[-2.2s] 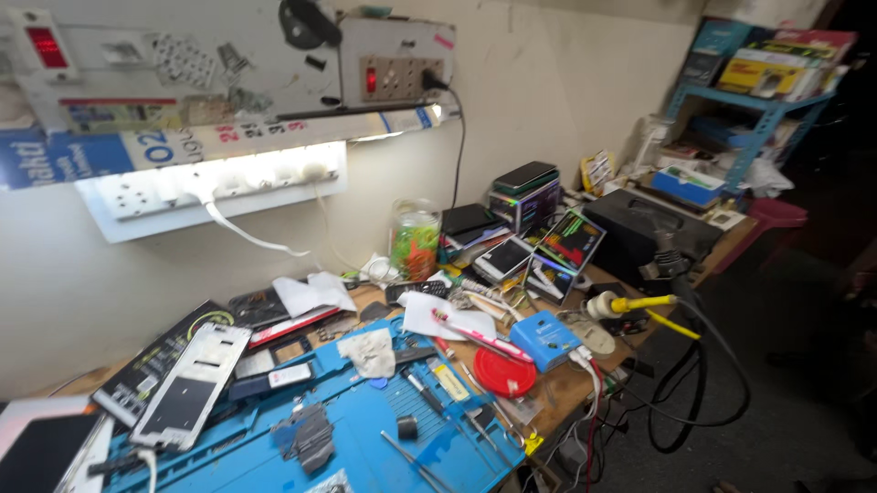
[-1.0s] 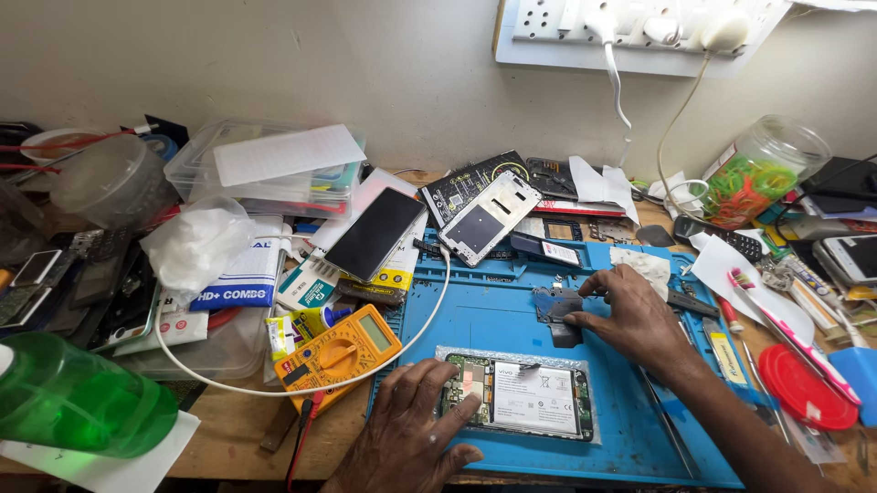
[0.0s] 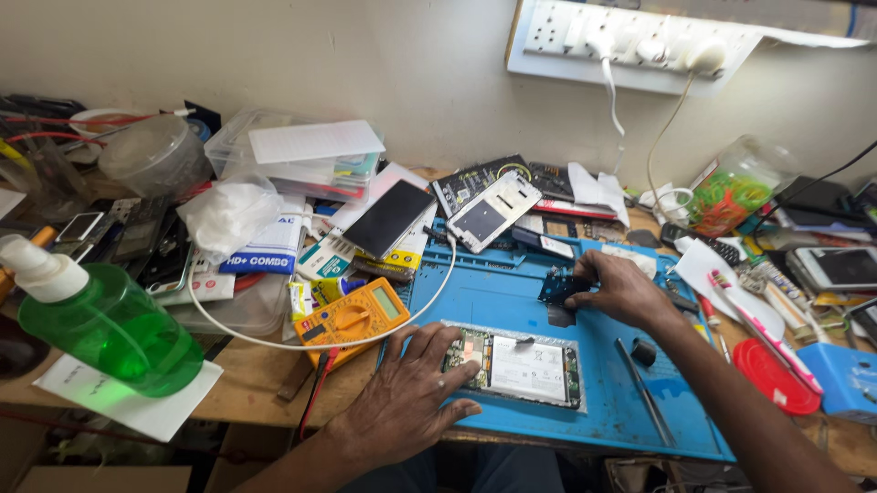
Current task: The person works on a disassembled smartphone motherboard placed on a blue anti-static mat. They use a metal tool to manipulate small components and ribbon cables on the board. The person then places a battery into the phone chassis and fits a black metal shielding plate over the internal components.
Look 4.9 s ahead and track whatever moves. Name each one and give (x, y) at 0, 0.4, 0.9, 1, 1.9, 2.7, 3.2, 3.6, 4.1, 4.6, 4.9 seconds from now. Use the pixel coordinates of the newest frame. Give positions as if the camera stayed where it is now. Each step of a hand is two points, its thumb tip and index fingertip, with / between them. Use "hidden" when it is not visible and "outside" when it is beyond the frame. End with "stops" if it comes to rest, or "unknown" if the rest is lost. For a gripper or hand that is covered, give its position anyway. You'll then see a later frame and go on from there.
black shielding plate: (562, 292) (568, 284) (492, 344) (475, 351) (458, 353) (465, 361) (463, 362) (459, 357) (458, 350) (461, 341) (465, 346)
left hand: (477, 414)/(473, 369) (494, 342)/(497, 303) (436, 326)/(438, 309) (416, 348)/(423, 327) (450, 379)/(459, 340) (450, 379)/(461, 347) (443, 397)/(458, 350) (442, 392)/(456, 343) (400, 374)/(410, 353) (417, 392)/(449, 359) (422, 374)/(454, 347)
right hand: (572, 299)/(578, 273) (579, 289)/(581, 255) (506, 330)/(496, 306) (491, 340)/(480, 319) (472, 357)/(469, 323) (479, 383)/(471, 342) (486, 408)/(477, 365) (487, 417)/(478, 361) (489, 410)/(478, 361) (489, 406)/(478, 359) (494, 400)/(475, 358)

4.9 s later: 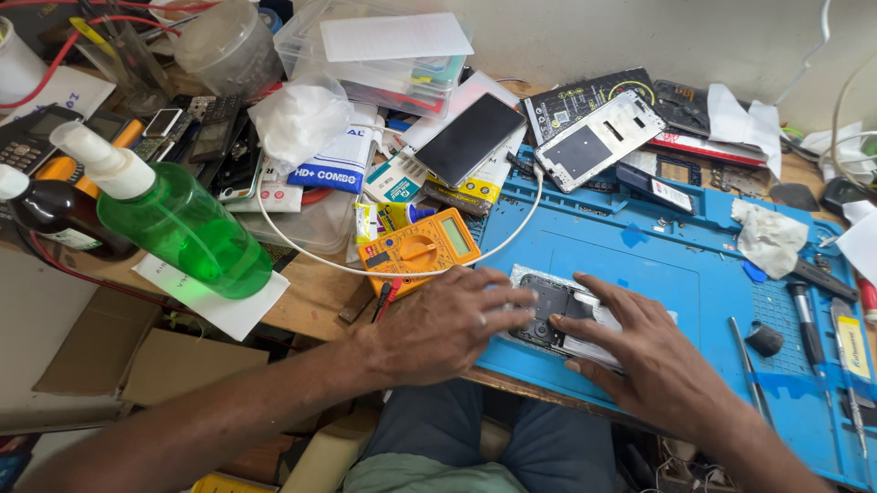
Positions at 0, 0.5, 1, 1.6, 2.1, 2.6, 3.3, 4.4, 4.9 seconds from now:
black shielding plate: (548, 311) (572, 303) (605, 308) (617, 343) (608, 333) (599, 342) (604, 330) stops
opened smartphone with battery: (589, 323) (603, 321) (620, 356) (615, 387) (603, 381) (589, 384) stops
left hand: (491, 330)/(532, 307) (535, 334)/(508, 269) (591, 307)/(595, 291) (607, 325)/(617, 327) (603, 313)/(610, 317) (607, 305)/(603, 320) (581, 304)/(592, 311) (591, 346)/(598, 323) (579, 338)/(595, 323)
right hand: (571, 369)/(554, 319) (589, 365)/(578, 314) (645, 344)/(661, 289) (656, 322)/(643, 315) (649, 317)/(632, 316) (634, 325)/(621, 320) (636, 328)/(624, 319) (619, 343)/(614, 317) (613, 343)/(609, 316)

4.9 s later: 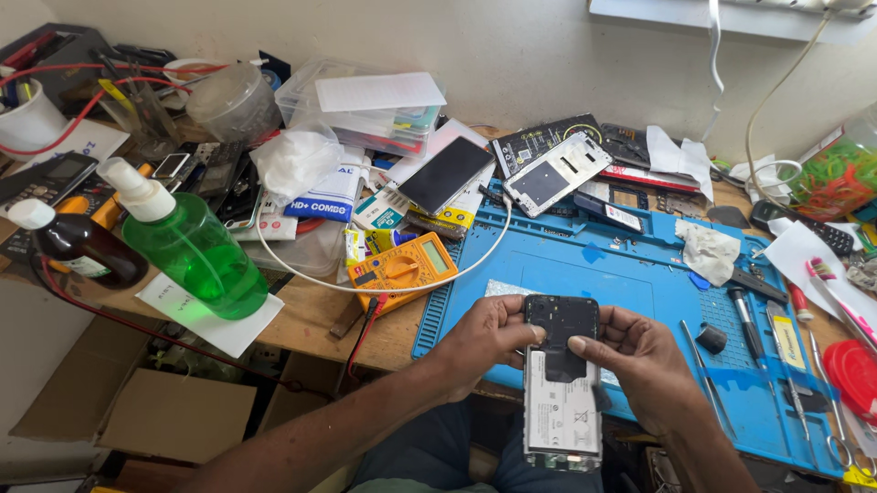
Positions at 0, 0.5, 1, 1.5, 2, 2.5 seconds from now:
black shielding plate: (562, 330) (560, 330) (555, 336) (554, 346) (560, 359) (555, 343)
opened smartphone with battery: (562, 381) (562, 379) (554, 381) (556, 396) (557, 405) (563, 391)
left hand: (545, 338)/(558, 326) (536, 331)/(554, 322) (545, 347)/(553, 329) (544, 342)/(554, 335) (552, 344)/(558, 343) (553, 317)/(555, 326)
right hand: (576, 345)/(573, 323) (569, 340)/(566, 321) (562, 348)/(560, 325) (578, 347)/(569, 340) (590, 341)/(577, 350) (576, 351)/(568, 346)

